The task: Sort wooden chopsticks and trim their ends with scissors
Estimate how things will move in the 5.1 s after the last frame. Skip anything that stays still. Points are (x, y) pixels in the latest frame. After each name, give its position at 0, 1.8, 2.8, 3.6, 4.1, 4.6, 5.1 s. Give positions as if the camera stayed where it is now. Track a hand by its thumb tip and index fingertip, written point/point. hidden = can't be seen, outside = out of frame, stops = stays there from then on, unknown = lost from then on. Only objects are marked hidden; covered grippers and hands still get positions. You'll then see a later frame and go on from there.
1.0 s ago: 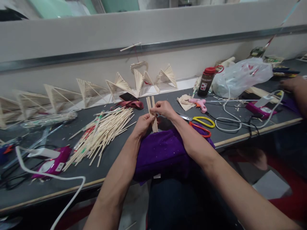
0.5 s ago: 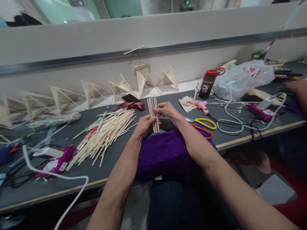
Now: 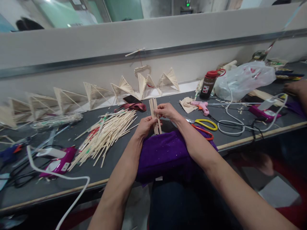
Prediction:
small bunch of wooden chopsticks: (158, 116) (163, 107) (170, 102) (170, 103) (169, 103) stops
bunch of wooden chopsticks: (154, 117) (141, 111) (152, 137) (151, 136) (139, 131) (139, 137) (140, 138)
single wooden chopstick: hidden hidden (138, 125) (138, 125) (138, 125) (138, 125) (132, 131)
left hand: (158, 119)/(160, 118) (146, 115)/(146, 119) (154, 141)/(151, 139) (152, 142)/(151, 138) (139, 135)/(138, 135) (137, 131)/(138, 131) (140, 133)/(138, 132)
right hand: (155, 112)/(157, 113) (163, 100)/(165, 103) (171, 94)/(172, 99) (172, 94)/(174, 99) (170, 96)/(172, 100) (168, 96)/(170, 101) (167, 97)/(170, 101)

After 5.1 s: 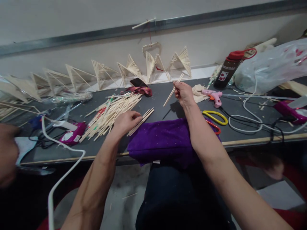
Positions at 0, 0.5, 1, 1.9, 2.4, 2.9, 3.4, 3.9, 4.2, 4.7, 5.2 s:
bunch of wooden chopsticks: (141, 122) (142, 120) (139, 121) (139, 121) (139, 121) (139, 121) (139, 121) (140, 120) (141, 119) (140, 118) (135, 106)
single wooden chopstick: (133, 115) (128, 120) (123, 125) hidden hidden (133, 119) (135, 120) hidden hidden hidden hidden
left hand: (141, 118)/(140, 117) (141, 122)/(141, 120) (127, 116)/(129, 115) (128, 116)/(128, 116) (123, 122)/(123, 121) (137, 117)/(138, 117) (138, 119)/(139, 119) (144, 118)/(141, 119) (143, 118)/(142, 118) (142, 115)/(143, 116) (137, 107)/(137, 109)

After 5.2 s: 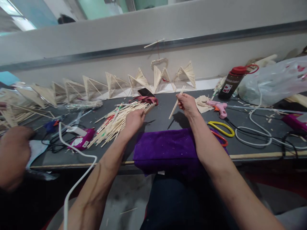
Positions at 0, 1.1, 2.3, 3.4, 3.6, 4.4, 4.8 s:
small bunch of wooden chopsticks: (177, 102) (166, 106) (163, 110) (165, 109) stops
bunch of wooden chopsticks: (143, 114) (161, 110) (157, 112) (155, 111) stops
left hand: (145, 115)/(145, 117) (163, 111)/(165, 108) (161, 113)/(163, 111) (158, 111)/(160, 110) stops
right hand: (178, 95)/(179, 98) (164, 102)/(164, 103) (160, 108)/(158, 107) (161, 108)/(160, 109) (162, 105)/(161, 106) (163, 105)/(165, 110) (160, 105)/(160, 110)

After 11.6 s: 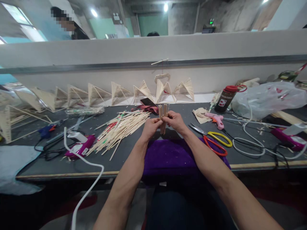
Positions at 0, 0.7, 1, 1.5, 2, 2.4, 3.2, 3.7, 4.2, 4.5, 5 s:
bunch of wooden chopsticks: (161, 119) (149, 115) (154, 117) (162, 119) (163, 120) stops
left hand: (164, 121)/(166, 123) (153, 118)/(153, 121) (136, 121)/(134, 123) (164, 121)/(165, 121) (166, 122)/(167, 125) (167, 122)/(169, 126) (169, 126)/(171, 127) stops

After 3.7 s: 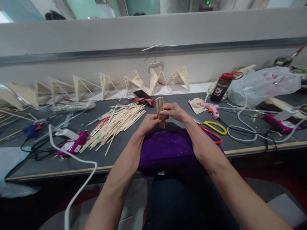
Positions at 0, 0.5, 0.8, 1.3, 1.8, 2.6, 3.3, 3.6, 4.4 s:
small bunch of wooden chopsticks: (161, 112) (160, 111) (161, 111) (160, 112) (161, 113) (163, 109) (165, 111) (166, 111) (164, 104)
bunch of wooden chopsticks: (159, 113) (158, 112) (160, 112) (158, 113) (159, 113) (155, 106) (158, 110) (160, 114) (142, 124)
left hand: (165, 119)/(167, 119) (164, 119)/(166, 119) (164, 118)/(166, 119) (164, 118)/(166, 120) (164, 118)/(165, 120) (162, 112)/(161, 115) (164, 117)/(164, 119) (166, 121)/(166, 123) (140, 131)/(142, 129)
right hand: (161, 113)/(165, 116) (162, 114)/(163, 115) (162, 113)/(163, 115) (161, 112)/(164, 113) (161, 112)/(163, 113) (161, 105)/(163, 107) (176, 95)/(176, 100) (169, 105)/(171, 106) (178, 103)/(178, 104)

